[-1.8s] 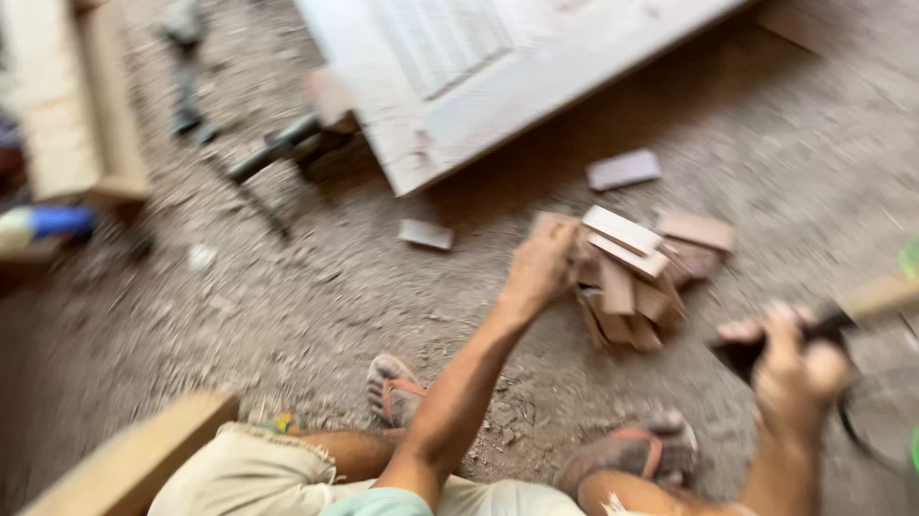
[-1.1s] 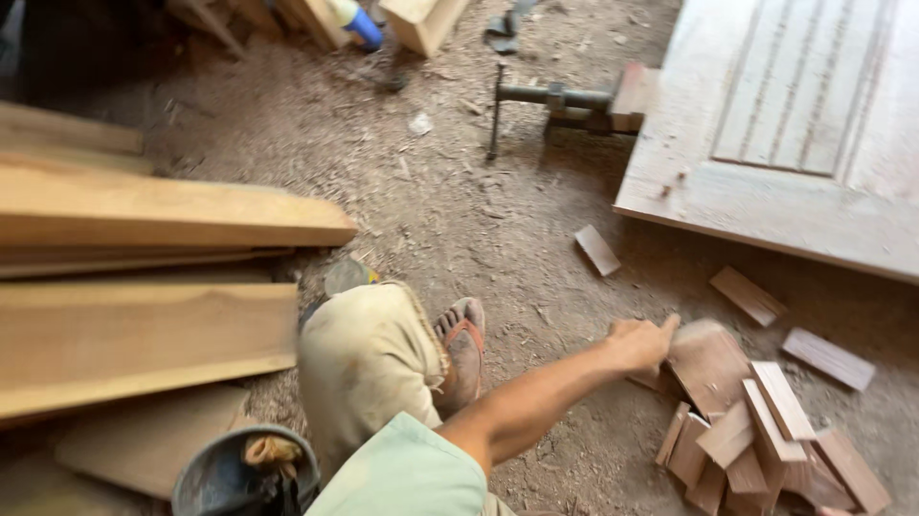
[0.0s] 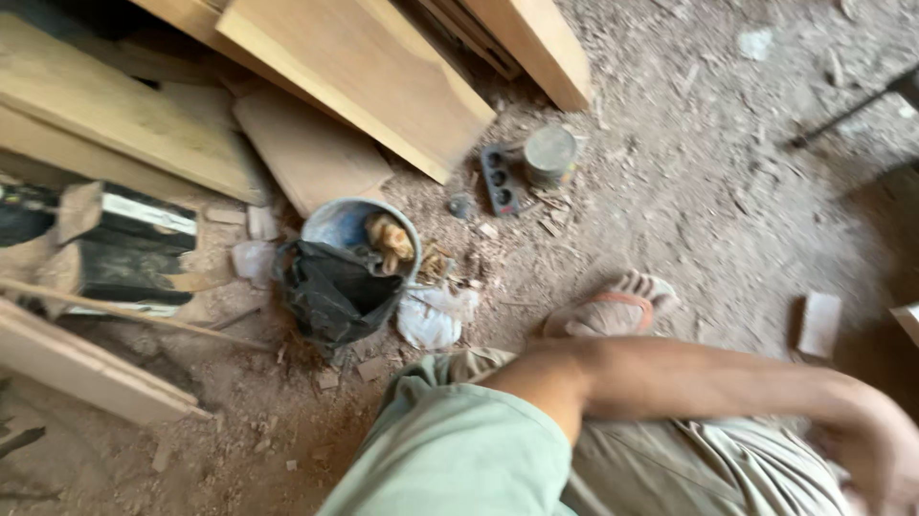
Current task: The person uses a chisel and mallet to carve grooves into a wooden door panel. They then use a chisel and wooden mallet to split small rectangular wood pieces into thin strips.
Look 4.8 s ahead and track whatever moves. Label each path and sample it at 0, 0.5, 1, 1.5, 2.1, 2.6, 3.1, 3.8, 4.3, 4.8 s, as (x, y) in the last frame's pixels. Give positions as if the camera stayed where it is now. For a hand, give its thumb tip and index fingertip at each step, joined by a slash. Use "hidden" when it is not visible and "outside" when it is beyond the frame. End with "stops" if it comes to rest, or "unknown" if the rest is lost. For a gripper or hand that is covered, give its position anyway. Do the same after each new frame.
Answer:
small pale-edged wood piece: (812, 467) (812, 467) (812, 467) (812, 467) (873, 477) outside (834, 513) outside outside outside
left hand: (723, 494)/(744, 477) outside (752, 480)/(756, 483) outside (849, 474)/outside outside (806, 513)/outside (801, 504)/outside (800, 515)/outside outside
right hand: (699, 398)/(705, 385) (859, 450)/(892, 437) outside outside outside outside outside outside outside outside

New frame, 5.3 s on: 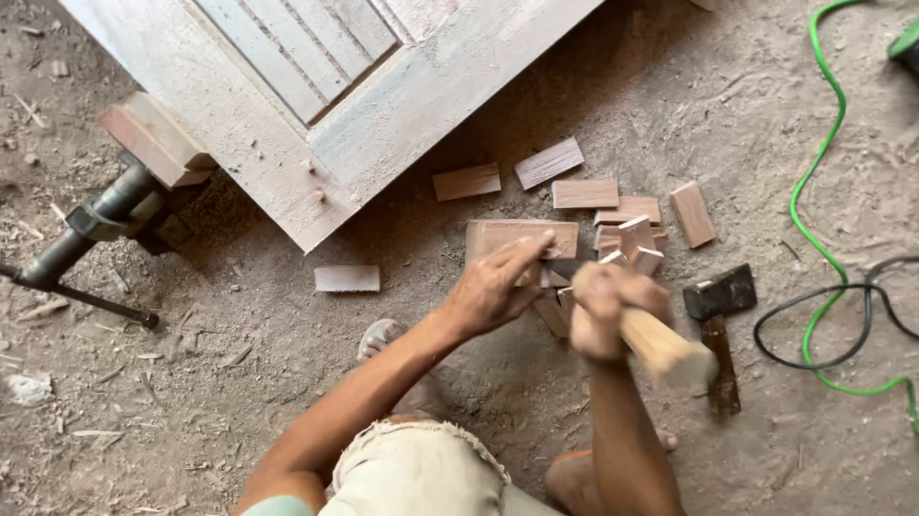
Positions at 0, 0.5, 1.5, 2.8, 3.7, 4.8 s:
wooden-handled chisel: (623, 318) (642, 278) (608, 253) (727, 335) (680, 288) (615, 317)
small pale-edged wood piece: (540, 274) (507, 235) (473, 252) (544, 261) (554, 259) (548, 278)
left hand: (544, 297)/(552, 241) (511, 253)/(504, 211) (448, 201)/(465, 196) (551, 275)/(556, 227) (552, 273)/(562, 231) (546, 269)/(562, 245)
right hand: (604, 289)/(617, 308) (625, 240)/(634, 263) (575, 232)/(566, 230) (740, 285)/(717, 316) (678, 247)/(676, 273) (614, 290)/(618, 307)

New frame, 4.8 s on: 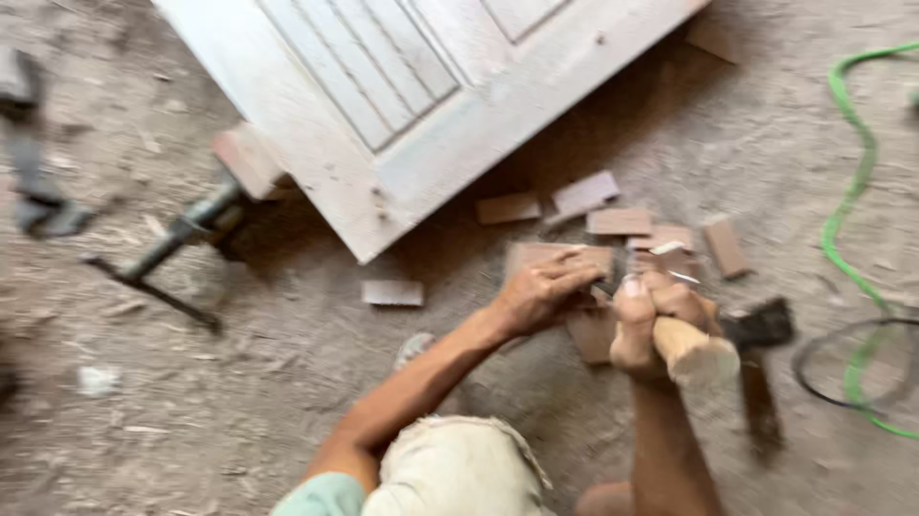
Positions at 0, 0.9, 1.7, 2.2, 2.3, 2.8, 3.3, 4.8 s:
wooden-handled chisel: (661, 327) (671, 261) (687, 253) (776, 307) (771, 318) (743, 313) (751, 328) (822, 343)
small pale-edged wood piece: (592, 294) (598, 273) (534, 221) (607, 255) (608, 259) (610, 260) (618, 283) hidden
small pale pinkish wood piece: (584, 193) (584, 193) (584, 193) (584, 193) (584, 193) (584, 193) (584, 193) (619, 174)
left hand: (589, 286)/(607, 263) (590, 276)/(615, 243) (526, 208)/(520, 170) (608, 268)/(616, 219) (603, 267)/(621, 223) (607, 271)/(630, 230) (619, 272)/(635, 251) (615, 192)/(609, 176)
right hand: (661, 299)/(664, 317) (641, 245)/(656, 266) (679, 220)/(678, 247) (764, 265)/(766, 291) (765, 277)/(767, 303) (736, 268)/(735, 296) (730, 289)/(741, 321) (837, 302)/(825, 331)

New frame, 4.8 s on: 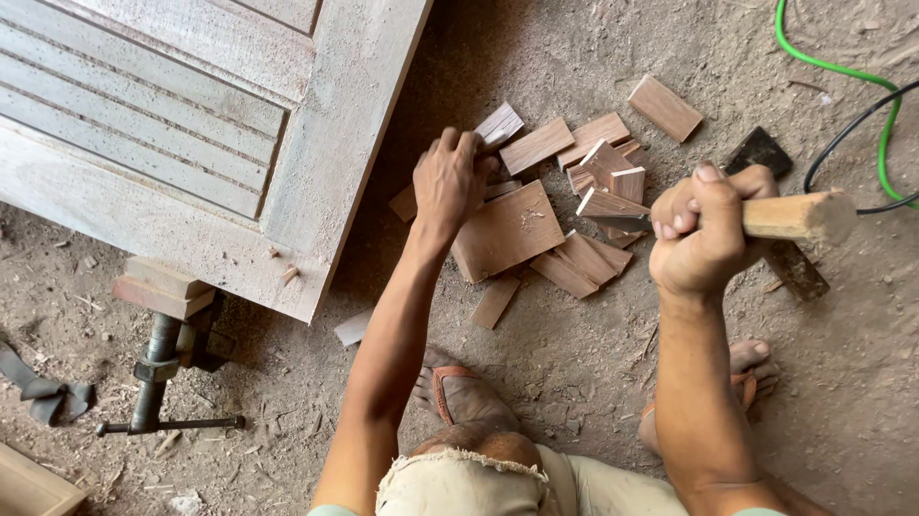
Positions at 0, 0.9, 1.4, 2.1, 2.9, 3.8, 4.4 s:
wooden-handled chisel: (718, 219) (696, 224) (576, 205) (635, 236) (574, 265) (544, 254) (628, 253)
small pale pinkish wood piece: (497, 126) (482, 155) (461, 193) (499, 247) (512, 251) (502, 260) (498, 245)
left hand: (488, 155)/(475, 143) (478, 166)/(472, 157) (434, 196)/(447, 197) (508, 265)/(498, 230) (514, 273)/(509, 227) (485, 265)/(475, 221) (505, 262)/(470, 213)
right hand: (710, 171)/(717, 204) (671, 182)/(687, 215) (535, 203)/(530, 211) (602, 199)/(615, 232) (536, 232)/(562, 260) (515, 236)/(528, 252) (612, 211)/(624, 238)

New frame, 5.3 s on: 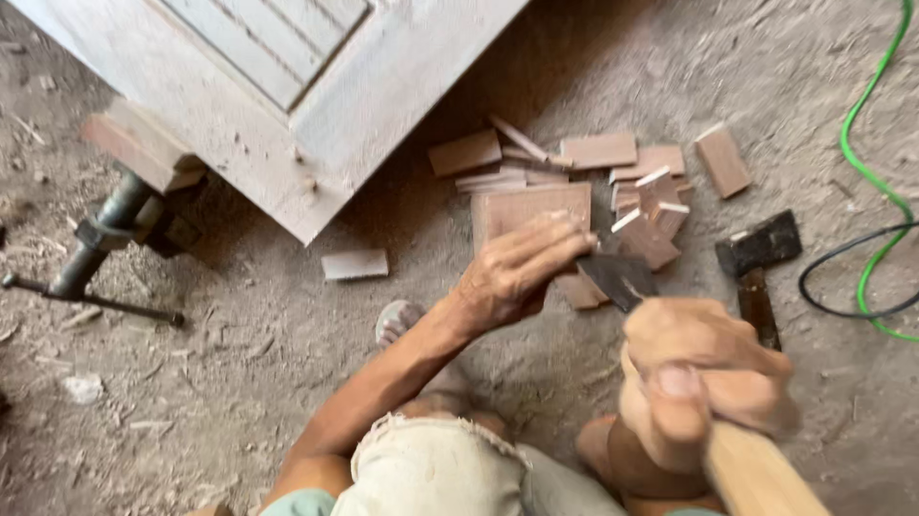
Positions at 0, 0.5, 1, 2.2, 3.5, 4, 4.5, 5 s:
wooden-handled chisel: (689, 387) (645, 309) (665, 252) (662, 281) (630, 227) (828, 288) (834, 306) (758, 282)
small pale pinkish wood piece: (572, 258) (565, 257) (511, 212) (543, 243) (522, 180) hidden hidden hidden
small tan wood piece: (597, 151) (597, 151) (597, 151) (597, 151) (597, 151) (637, 149) (649, 151) (542, 253)
left hand: (560, 253)/(581, 232) (564, 239)/(581, 210) (519, 226)/(520, 191) (546, 246)/(555, 218) (508, 168)/(522, 147) (624, 170)/(633, 132) (637, 176)/(676, 115) (567, 276)/(580, 230)
right hand: (648, 333)/(660, 345) (617, 254)/(620, 269) (646, 216)/(653, 244) (638, 242)/(647, 269) (613, 200)/(617, 221) (845, 237)/(819, 269) (846, 261)/(823, 292) (749, 238)/(744, 269)

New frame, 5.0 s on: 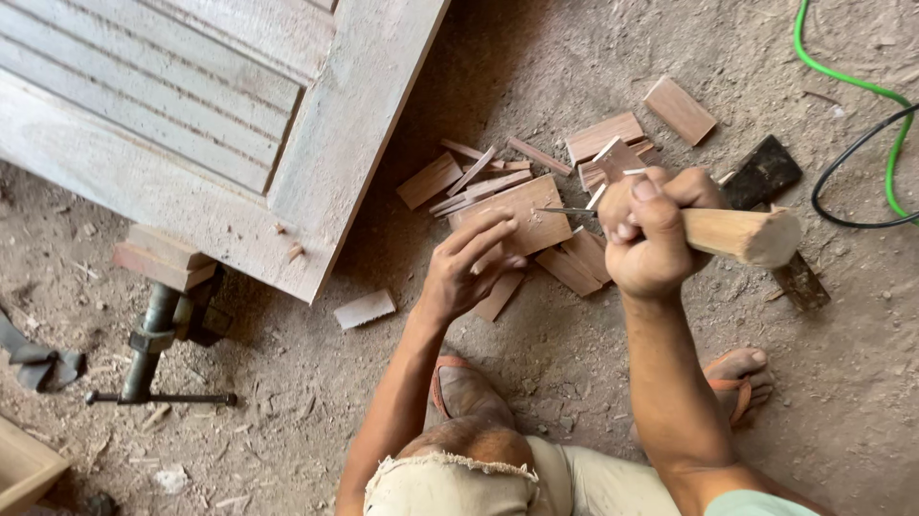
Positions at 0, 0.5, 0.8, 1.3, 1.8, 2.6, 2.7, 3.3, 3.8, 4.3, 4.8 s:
wooden-handled chisel: (672, 225) (623, 235) (580, 251) (583, 272) (599, 293) (577, 258) (580, 211) (666, 214) (628, 224) (653, 342) (559, 226)
small tan wood piece: (495, 254) (505, 237) (517, 243) (517, 236) (520, 243) (534, 265) (524, 225) (499, 241) (511, 226) (537, 228) (518, 222)
left hand: (524, 269)/(517, 223) (524, 265)/(498, 201) (526, 263)/(514, 215) (524, 246)/(522, 205) (508, 247)/(511, 209) (535, 256)/(523, 194) (542, 261)/(521, 200) (517, 243)/(499, 206) (524, 243)/(502, 188) (535, 243)/(531, 212) (521, 236)/(504, 187)
right hand: (646, 185)/(659, 216) (593, 203)/(609, 233) (547, 222)/(561, 251) (538, 249)/(557, 264) (542, 236)/(557, 246) (551, 205)/(561, 225) (553, 200)/(562, 218) (639, 181)/(655, 201) (596, 197)/(618, 217) (537, 261)/(550, 276) (525, 199)/(541, 224)

